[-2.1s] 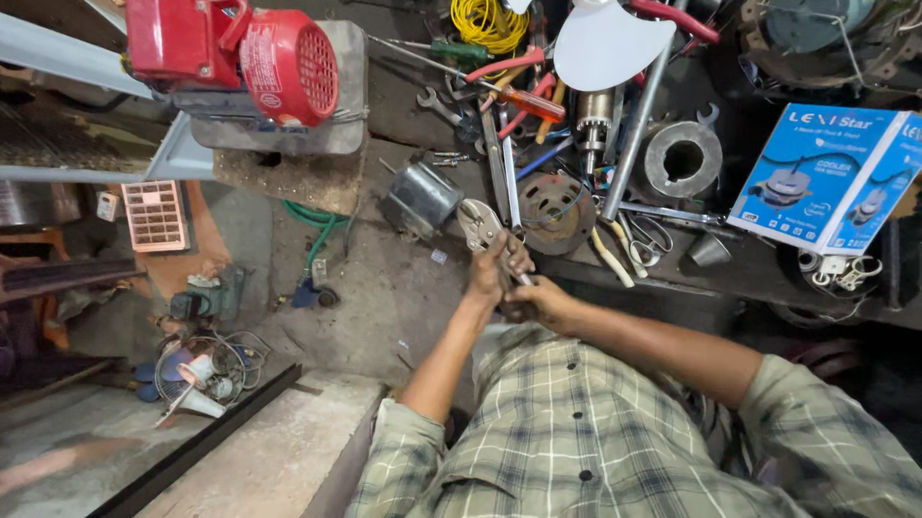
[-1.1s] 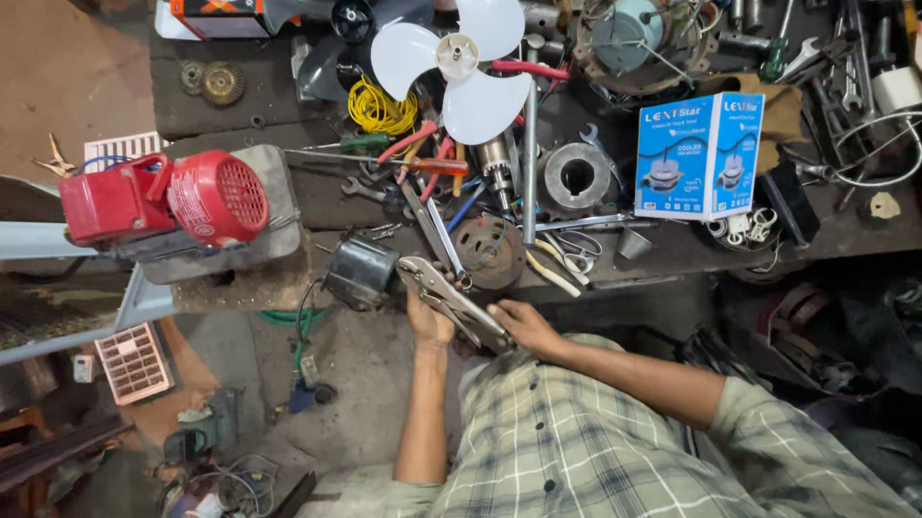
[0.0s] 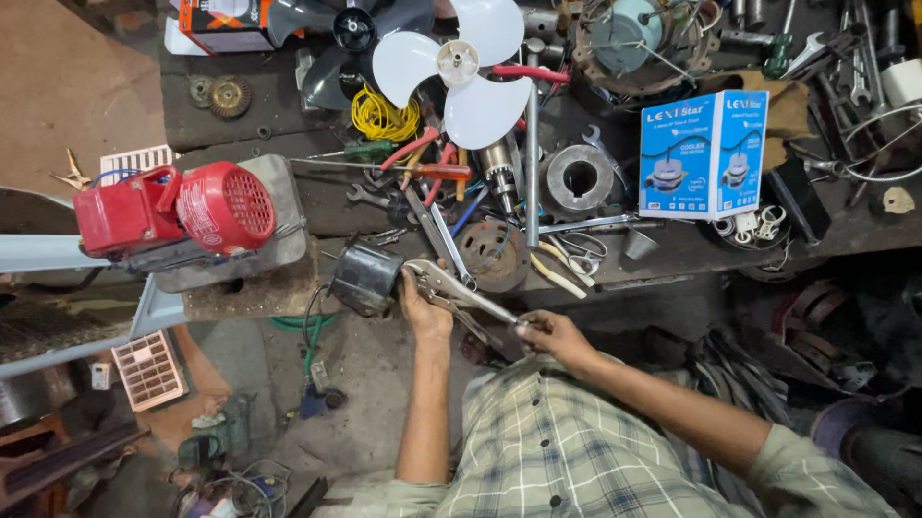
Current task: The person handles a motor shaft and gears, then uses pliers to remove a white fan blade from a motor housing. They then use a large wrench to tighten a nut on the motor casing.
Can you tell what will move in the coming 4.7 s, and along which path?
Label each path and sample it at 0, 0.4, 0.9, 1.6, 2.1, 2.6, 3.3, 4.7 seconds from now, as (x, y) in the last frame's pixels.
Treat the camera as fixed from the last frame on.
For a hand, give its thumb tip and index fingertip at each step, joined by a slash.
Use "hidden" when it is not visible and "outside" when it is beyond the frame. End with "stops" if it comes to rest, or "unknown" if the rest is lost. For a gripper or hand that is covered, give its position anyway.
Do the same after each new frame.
left hand: (402, 270)/(411, 260) (402, 270)/(411, 259) (402, 274)/(410, 263) (463, 307)/(471, 289) (462, 302)/(471, 292) (465, 293)/(476, 286) (466, 297)/(476, 292) (465, 287)/(481, 286)
right hand: (522, 324)/(518, 330) (522, 316)/(520, 337) (484, 317)/(478, 325) (461, 330)/(457, 331) (521, 339)/(529, 352) (524, 341)/(523, 333) (469, 327)/(468, 341) (502, 335)/(504, 345)

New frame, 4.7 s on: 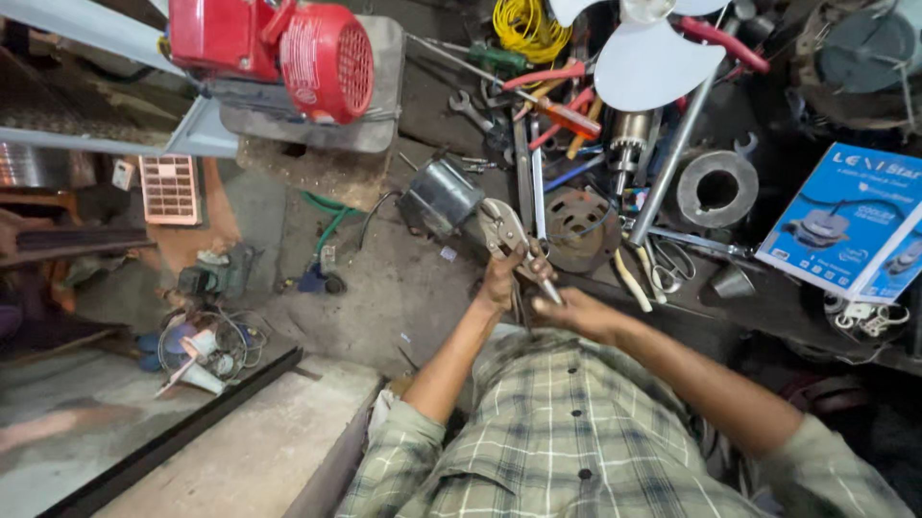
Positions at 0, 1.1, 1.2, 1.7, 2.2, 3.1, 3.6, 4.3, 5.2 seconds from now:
silver locking pliers: (517, 252) (508, 263) (503, 267) (502, 272) (501, 263) (492, 274) stops
left hand: (521, 245)/(536, 250) (516, 270)/(527, 269) (512, 271)/(521, 275) (509, 263)/(522, 272) (513, 257)/(524, 266) (509, 269)/(508, 277) (507, 258)/(506, 261) (508, 251)/(510, 256) (501, 255)/(515, 266)
right hand: (535, 305)/(530, 314) (503, 301)/(497, 306) (499, 306)/(492, 306) (532, 348)/(528, 352) (512, 311)/(508, 313) (485, 297)/(480, 296) (518, 338)/(512, 340) (492, 300)/(496, 306) (484, 283)/(482, 297)

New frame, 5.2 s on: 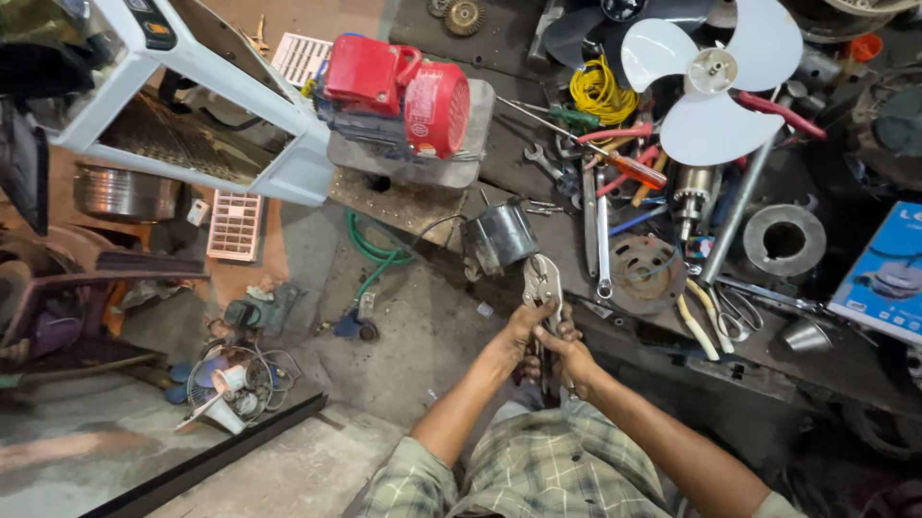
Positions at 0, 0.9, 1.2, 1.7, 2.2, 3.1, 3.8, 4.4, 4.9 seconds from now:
silver locking pliers: (545, 312) (547, 315) (546, 315) (556, 305) (563, 320) (566, 333) (551, 340) (557, 325) (564, 330)
small dark cylindrical motor: (500, 236) (500, 236) (509, 232) (514, 235) (515, 235) (523, 240) (530, 238) stops
left hand: (558, 298)/(569, 311) (519, 286)/(506, 253) (513, 269)/(524, 203) (517, 272)/(532, 206) (518, 271)/(537, 209) (514, 279)/(543, 222) (519, 276)/(558, 228) stops
right hand: (535, 328)/(531, 343) (538, 330)/(546, 345) (533, 330)/(544, 349) (553, 332)/(557, 330) (574, 346)/(542, 330) (548, 356)/(548, 347) (550, 358)/(537, 335) (549, 348)/(570, 335) (556, 384)/(571, 372)

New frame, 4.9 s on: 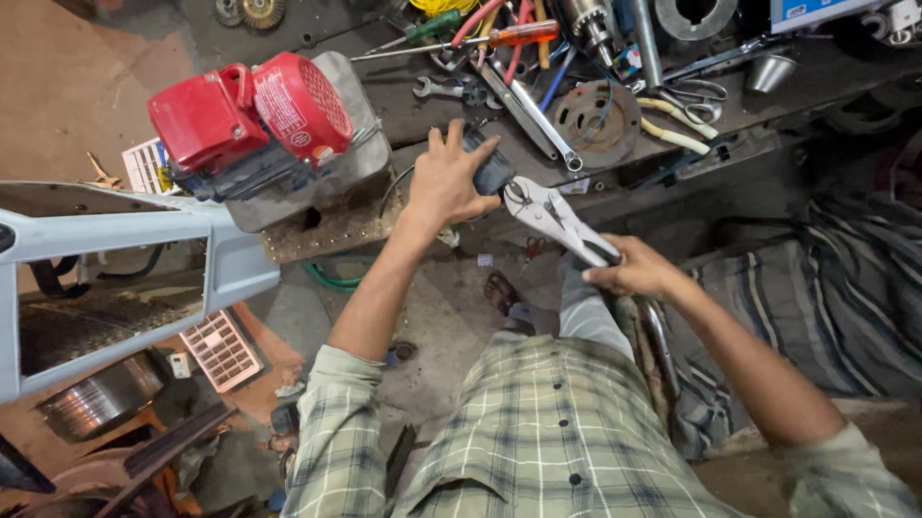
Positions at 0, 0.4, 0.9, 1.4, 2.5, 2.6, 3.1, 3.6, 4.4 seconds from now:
silver locking pliers: (562, 226) (567, 234) (554, 220) (562, 227) (560, 204) (558, 208) (563, 218) stops
left hand: (494, 204)/(496, 138) (496, 202)/(502, 135) (494, 200)/(500, 135) (502, 196)/(506, 130) (505, 189)/(508, 122) (506, 188)/(508, 121) (499, 193)/(505, 128) stops
right hand: (589, 274)/(593, 255) (581, 268)/(564, 242) (552, 252)/(558, 225) (596, 247)/(569, 253) (562, 241)/(573, 210) (566, 239)/(579, 205) (588, 263)/(583, 246) (613, 244)/(561, 244) (591, 252)/(567, 245)

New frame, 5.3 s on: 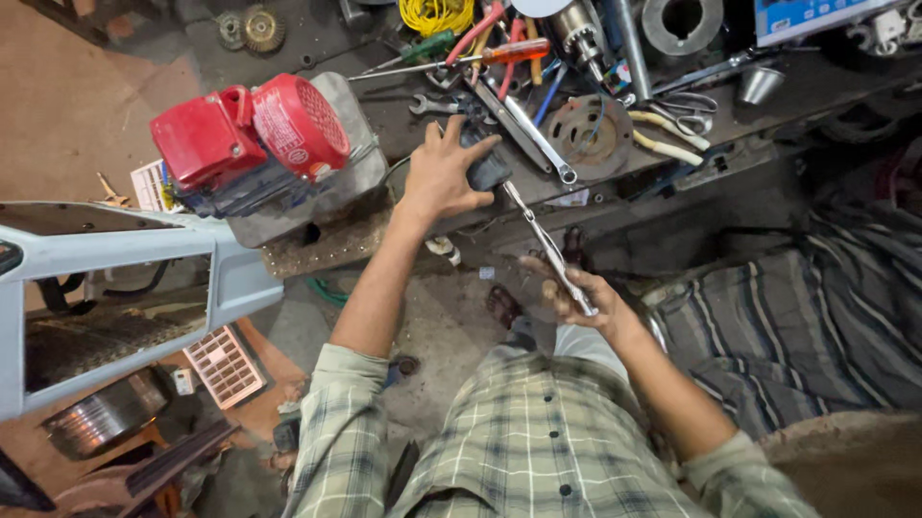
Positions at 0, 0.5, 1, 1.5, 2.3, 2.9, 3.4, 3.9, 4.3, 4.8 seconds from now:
silver locking pliers: (549, 248) (549, 225) (559, 224) (559, 233) (560, 250) (567, 239) (561, 250) (555, 230) (545, 254) (558, 251)
left hand: (486, 203)/(498, 140) (492, 199)/(497, 135) (491, 197)/(496, 134) (492, 195)/(499, 133) (498, 218)/(503, 156) stops
right hand: (582, 281)/(547, 276) (559, 266)/(568, 233) (577, 271)/(574, 250) (586, 248)/(548, 254) (572, 281)/(556, 258) (579, 278)/(602, 241) (579, 268)/(538, 267) (571, 267)/(570, 238) (569, 277)/(546, 293) (565, 295)/(586, 258)

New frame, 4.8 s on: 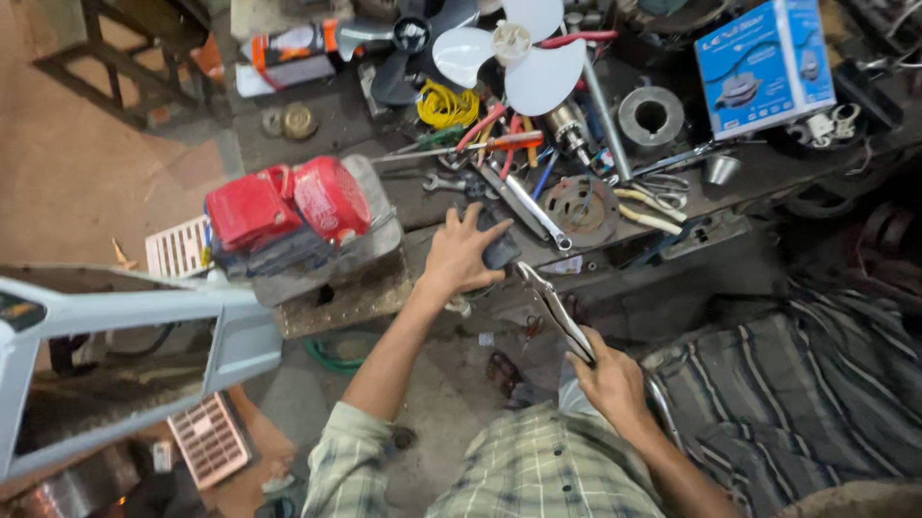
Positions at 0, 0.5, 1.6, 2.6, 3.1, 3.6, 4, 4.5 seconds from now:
silver locking pliers: (558, 314) (549, 314) (567, 287) (561, 306) (544, 319) (567, 304) (572, 303) (567, 309)
right hand: (566, 356)/(584, 321) (567, 321)/(533, 321) (587, 322)/(597, 323) (584, 347)/(588, 316) (566, 363)/(540, 352) (582, 343)/(588, 322) (599, 354)/(597, 319) (593, 344)/(564, 332)

